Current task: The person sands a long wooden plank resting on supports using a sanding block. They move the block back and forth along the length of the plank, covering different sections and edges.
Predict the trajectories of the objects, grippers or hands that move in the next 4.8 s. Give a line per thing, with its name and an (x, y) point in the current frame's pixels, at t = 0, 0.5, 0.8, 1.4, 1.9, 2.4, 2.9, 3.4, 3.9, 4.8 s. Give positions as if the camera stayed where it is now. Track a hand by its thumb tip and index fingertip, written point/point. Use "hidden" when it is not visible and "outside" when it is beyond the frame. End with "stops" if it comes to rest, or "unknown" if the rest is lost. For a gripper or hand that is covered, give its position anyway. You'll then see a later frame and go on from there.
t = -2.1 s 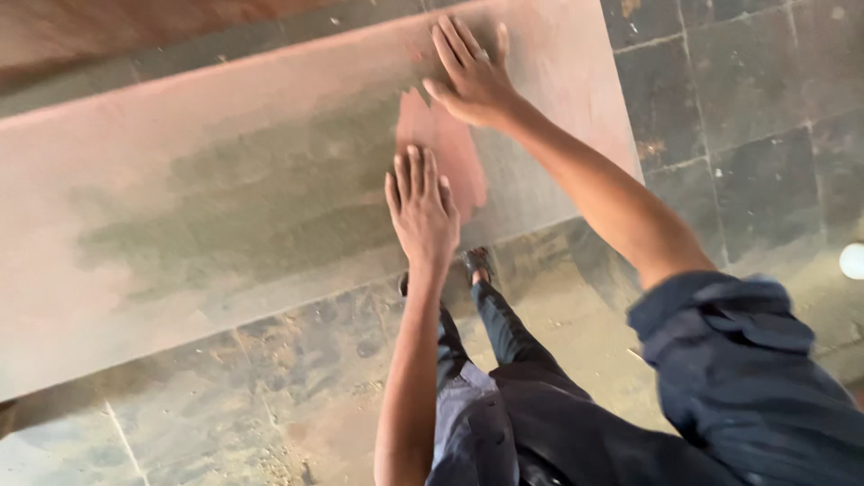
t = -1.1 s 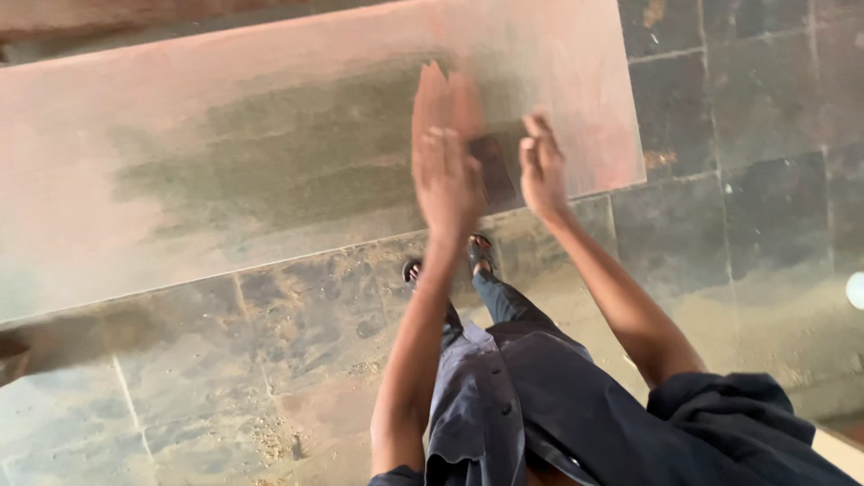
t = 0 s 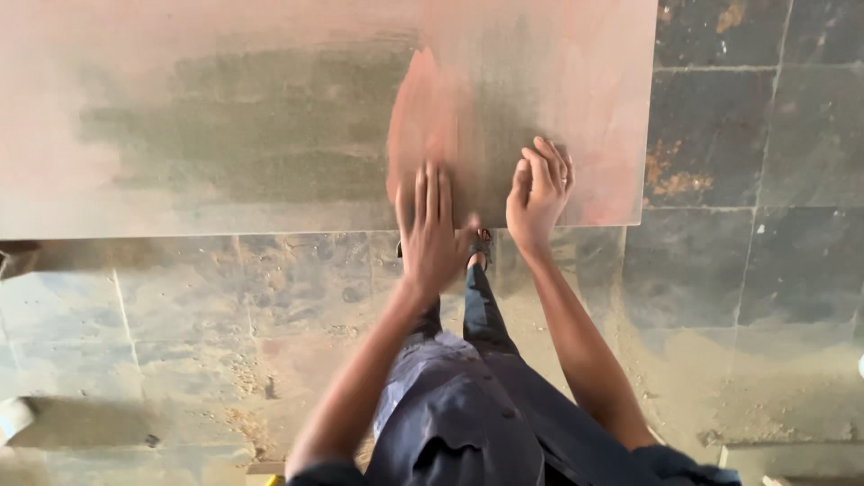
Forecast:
left hand: (473, 169)/(438, 122) (463, 181)/(437, 132) (467, 51)/(427, 1) (457, 170)/(422, 123) (466, 195)/(431, 147) (483, 216)/(450, 165) (486, 179)/(453, 132) (496, 136)/(471, 84) (502, 102)/(494, 43) outside
right hand: (525, 157)/(526, 146) (519, 149)/(524, 137) (517, 160)/(523, 146) (515, 162)/(525, 148) (516, 165)/(535, 150) (527, 150)/(540, 131) (536, 139)/(547, 121) (529, 131)/(544, 113) (526, 126)/(541, 110) (544, 142)/(548, 125)

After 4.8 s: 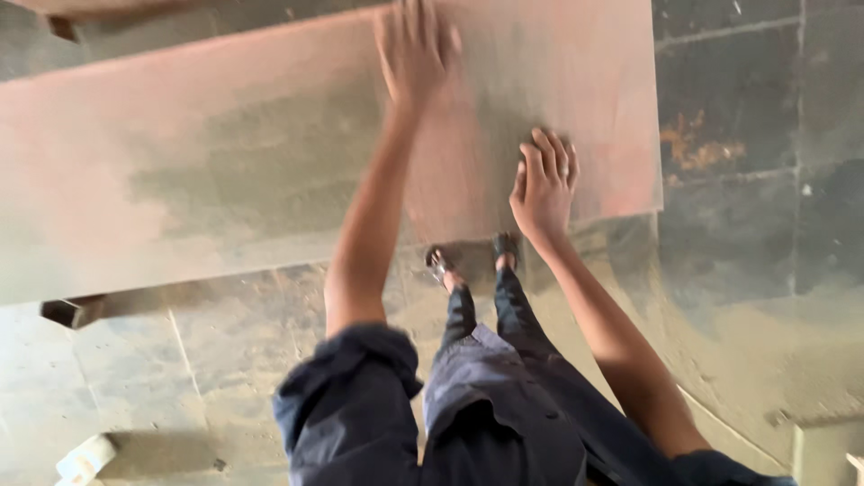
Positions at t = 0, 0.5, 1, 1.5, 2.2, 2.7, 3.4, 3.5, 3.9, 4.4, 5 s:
left hand: (458, 44)/(429, 2) (450, 75)/(418, 33) (495, 100)/(471, 60) (501, 211)/(475, 175) (441, 192)/(409, 170) (499, 215)/(464, 186) (490, 198)/(453, 175) (489, 196)/(453, 173) (484, 193)/(453, 168) (482, 198)/(456, 171) (474, 193)/(445, 167)
right hand: (524, 170)/(524, 154) (528, 173)/(526, 155) (545, 170)/(541, 153) (525, 151)/(527, 133) (453, 194)/(447, 160) (533, 100)/(563, 46) (511, 151)/(531, 92) (525, 227)/(538, 172) (493, 156)/(498, 98) (493, 170)/(475, 118) (506, 187)/(476, 168)

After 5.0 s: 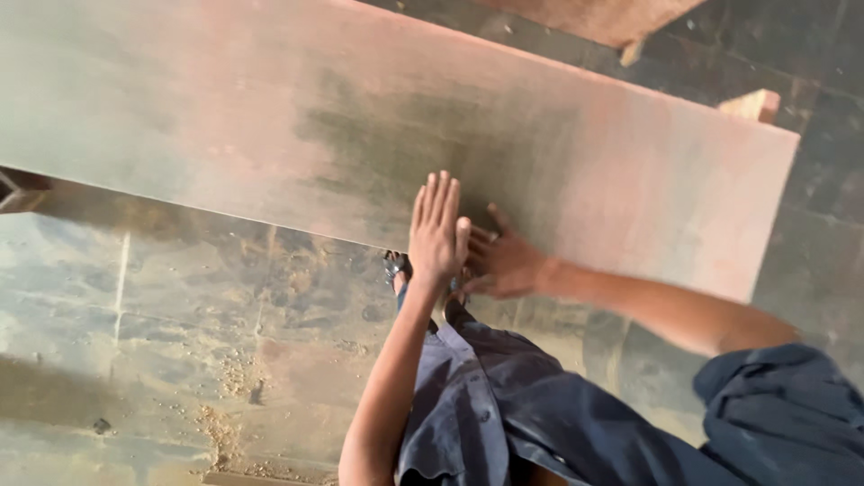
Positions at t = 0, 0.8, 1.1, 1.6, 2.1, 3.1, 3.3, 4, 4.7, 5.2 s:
small dark sanding block (sandpaper pad): hidden hidden hidden hidden hidden (307, 57) (346, 68) (567, 132) (526, 178) (499, 209)
left hand: (462, 216)/(450, 180) (321, 209)/(296, 180) (321, 214)/(287, 185) (327, 223)/(275, 200) (332, 213)/(289, 185) (355, 217)/(318, 187) (360, 218)/(324, 186) (305, 148)/(279, 117) (263, 129)/(251, 96) (322, 137)/(315, 103)
right hand: (478, 228)/(463, 197) (407, 256)/(375, 222) (374, 161)/(360, 113) (330, 214)/(296, 189) (261, 116)/(233, 86) (310, 106)/(310, 56) (433, 153)/(445, 103) (513, 146)/(564, 128) (343, 237)/(363, 183) (469, 221)/(489, 189)

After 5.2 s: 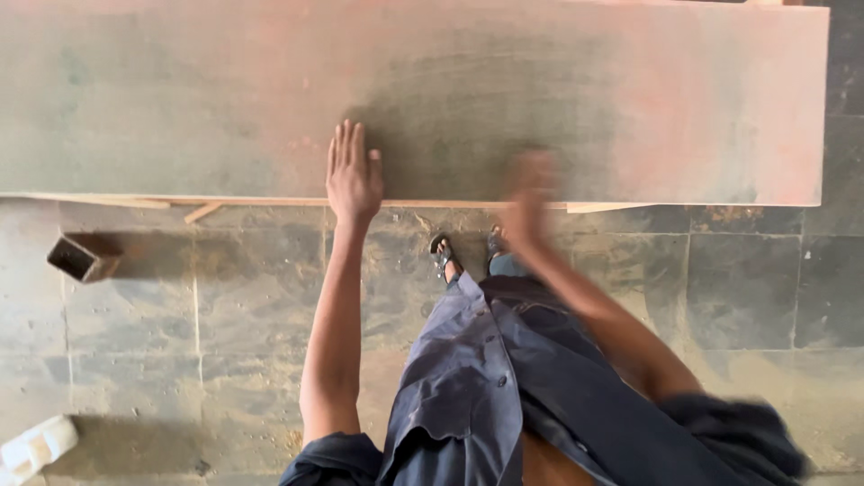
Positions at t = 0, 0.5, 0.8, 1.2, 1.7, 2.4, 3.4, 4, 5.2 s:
small dark sanding block (sandpaper pad): (532, 162) (717, 175) (697, 154) (670, 124) (670, 133) (640, 157) (731, 70) (749, 115) hidden
left hand: (366, 149)/(351, 123) (429, 123)/(414, 95) (579, 146)/(576, 124) (575, 138)/(566, 113) (597, 127)/(588, 92) (613, 140)/(604, 102) (672, 192)/(672, 158) (685, 183)/(680, 149) (686, 195)/(679, 158)
right hand: (508, 185)/(519, 147) (639, 202)/(706, 165) (549, 194)/(543, 163) (614, 190)/(659, 113) (637, 152)/(668, 119) (615, 187)/(642, 149) (705, 91)/(722, 63) (717, 147)/(740, 119) (703, 111)/(710, 98)

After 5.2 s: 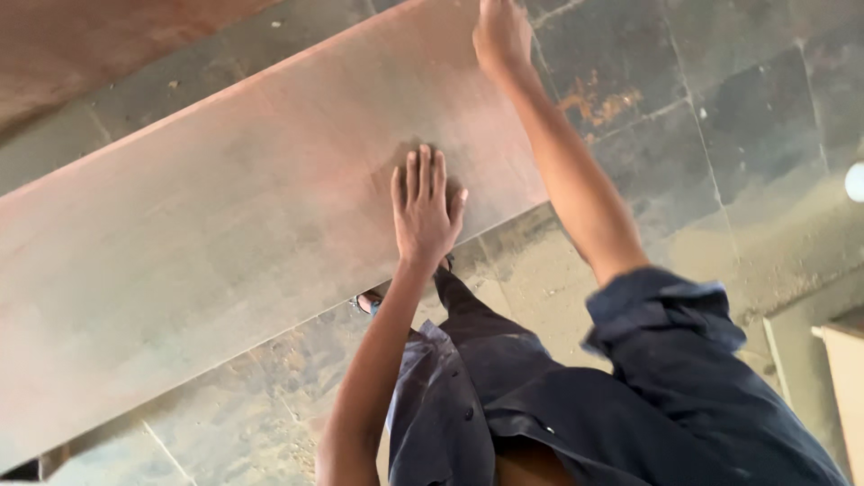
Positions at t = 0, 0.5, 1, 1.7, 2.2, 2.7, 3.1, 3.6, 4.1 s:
small dark sanding block (sandpaper pad): hidden (609, 164) (431, 183) (418, 144) (445, 165) (443, 22) (435, 14) (427, 5) outside
left hand: (461, 193)/(435, 155) (453, 205)/(429, 167) (256, 292)/(218, 270) (219, 274)/(180, 260) (229, 235)/(188, 210) (305, 200)/(262, 166) (305, 189)/(268, 157) (297, 182)/(256, 149) (221, 225)/(178, 209)
right hand: (490, 23)/(492, 0) (579, 212)/(592, 188) (421, 233)/(430, 187) (355, 168)/(370, 130) (404, 200)/(434, 167) (392, 53)/(440, 9) (318, 82)/(328, 22) outside (379, 44)/outside

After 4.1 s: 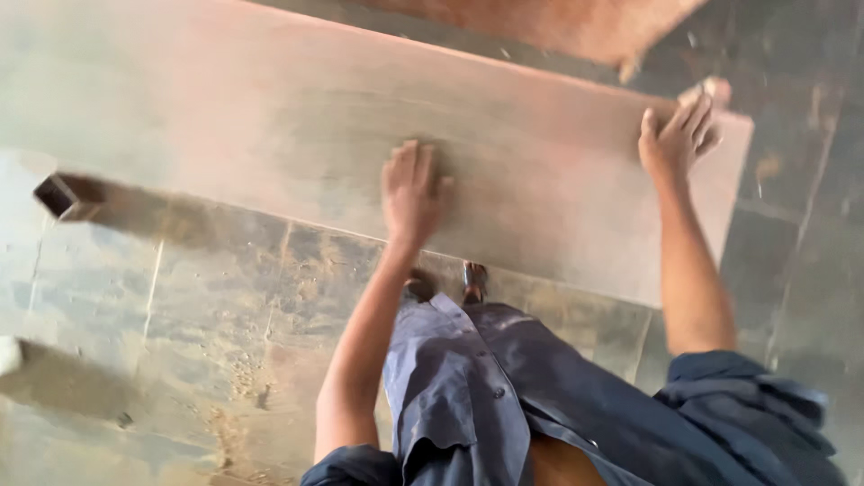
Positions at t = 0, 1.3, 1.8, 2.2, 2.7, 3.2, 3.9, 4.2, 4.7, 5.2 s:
small dark sanding block (sandpaper pad): (701, 97) (333, 334) (359, 395) (219, 409) outside outside (552, 290) (670, 94) outside outside
left hand: (446, 176)/(424, 144) (278, 342)/(246, 331) (324, 402)/(321, 382) outside outside outside (573, 321)/(520, 272) (662, 136)/(641, 71) outside unknown
right hand: (639, 112)/(690, 92) (342, 374)/(327, 330) (375, 433)/(343, 409) (211, 457)/(207, 426) outside outside (725, 261)/(771, 190) (813, 116)/outside outside unknown

